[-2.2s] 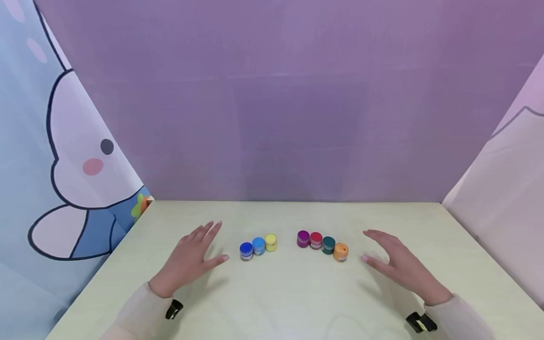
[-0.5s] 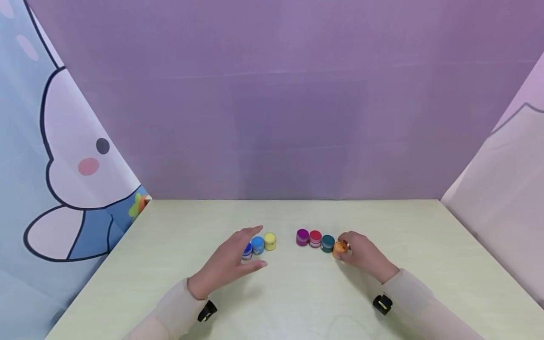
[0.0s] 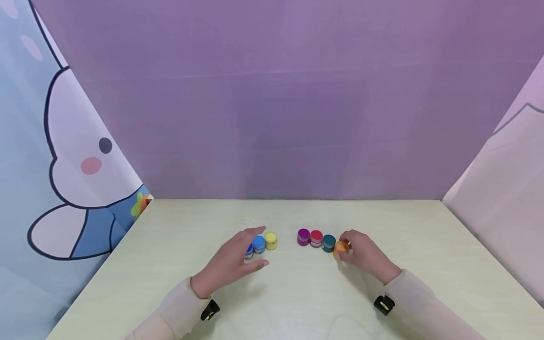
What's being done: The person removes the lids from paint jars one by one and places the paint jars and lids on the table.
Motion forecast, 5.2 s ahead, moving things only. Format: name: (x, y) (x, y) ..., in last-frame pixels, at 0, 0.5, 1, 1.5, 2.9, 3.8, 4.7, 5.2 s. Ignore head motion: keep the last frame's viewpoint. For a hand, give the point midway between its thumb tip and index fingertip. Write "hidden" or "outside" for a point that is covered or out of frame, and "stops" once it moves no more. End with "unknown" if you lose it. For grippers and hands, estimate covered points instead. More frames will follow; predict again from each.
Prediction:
orange paint jar: (340, 252) (325, 252) (304, 253) (290, 258) (291, 262) (292, 266) (294, 266) (288, 260)
orange jar lid: (343, 246) (329, 246) (309, 247) (296, 254) (299, 256) (299, 260) (302, 260) (296, 252)
left hand: (264, 246) (269, 246) (287, 248) (295, 259) (295, 268) (296, 272) (299, 272) (290, 264)
right hand: (338, 251) (324, 252) (304, 253) (290, 260) (294, 264) (293, 269) (295, 265) (291, 258)

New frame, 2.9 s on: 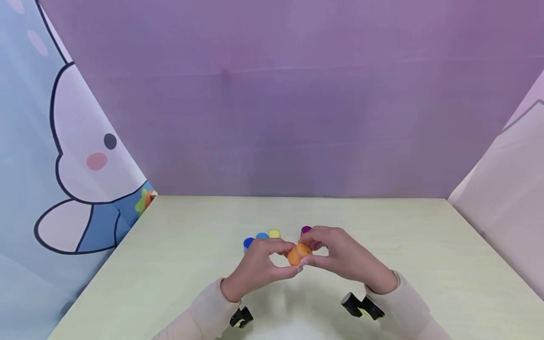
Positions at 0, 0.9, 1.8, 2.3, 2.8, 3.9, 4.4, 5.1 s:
orange jar lid: (303, 250) (304, 254) (306, 254) (300, 247) (301, 252) (306, 261) (301, 253) (303, 255)

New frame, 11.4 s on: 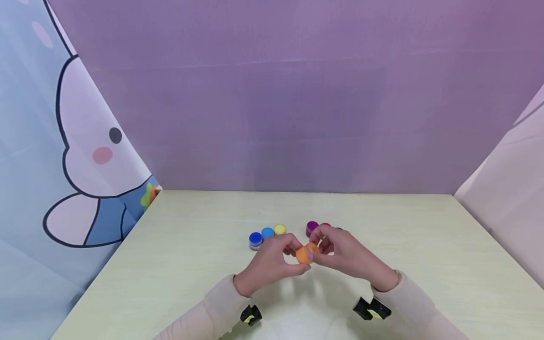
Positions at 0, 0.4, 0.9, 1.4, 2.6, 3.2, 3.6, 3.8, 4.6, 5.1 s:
orange jar lid: (313, 248) (315, 253) (313, 248) (313, 249) (327, 240) (331, 270) (333, 292) (332, 299) stops
right hand: (309, 252) (310, 257) (310, 252) (309, 253) (320, 244) (326, 272) (326, 296) (325, 303) (321, 243) (302, 250)

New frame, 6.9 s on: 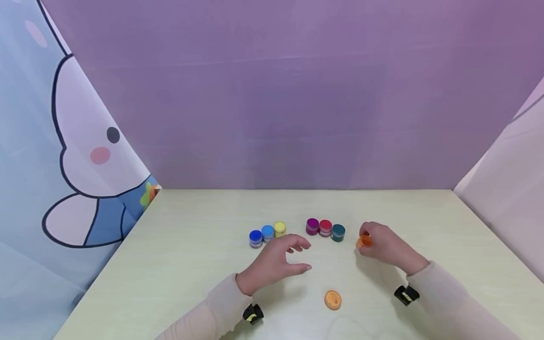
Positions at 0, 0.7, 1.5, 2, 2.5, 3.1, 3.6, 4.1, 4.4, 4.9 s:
dark green paint jar: (337, 232) (337, 232) (337, 232) (337, 232) (338, 232) (319, 240) (306, 243) (304, 245) stops
right hand: (358, 245) (352, 242) (335, 232) (333, 233) (333, 233) (318, 240) (308, 244) (305, 246) stops

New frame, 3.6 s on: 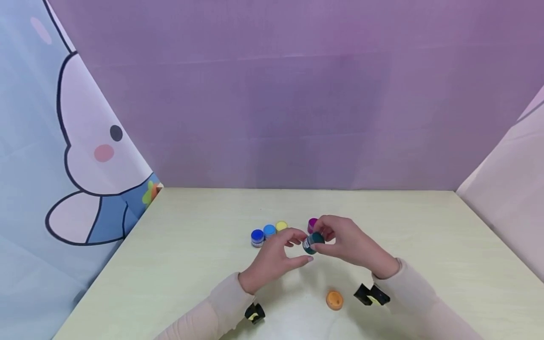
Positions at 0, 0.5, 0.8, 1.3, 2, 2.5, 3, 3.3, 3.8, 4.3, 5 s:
dark green paint jar: (314, 243) (310, 245) (312, 246) (311, 248) (312, 252) stops
left hand: (309, 249) (310, 250) (311, 251) (311, 254) (313, 259) (312, 260) (311, 258) (312, 259) stops
right hand: (312, 244) (309, 246) (310, 248) (310, 250) (311, 256) (310, 257) (311, 251) (312, 253) stops

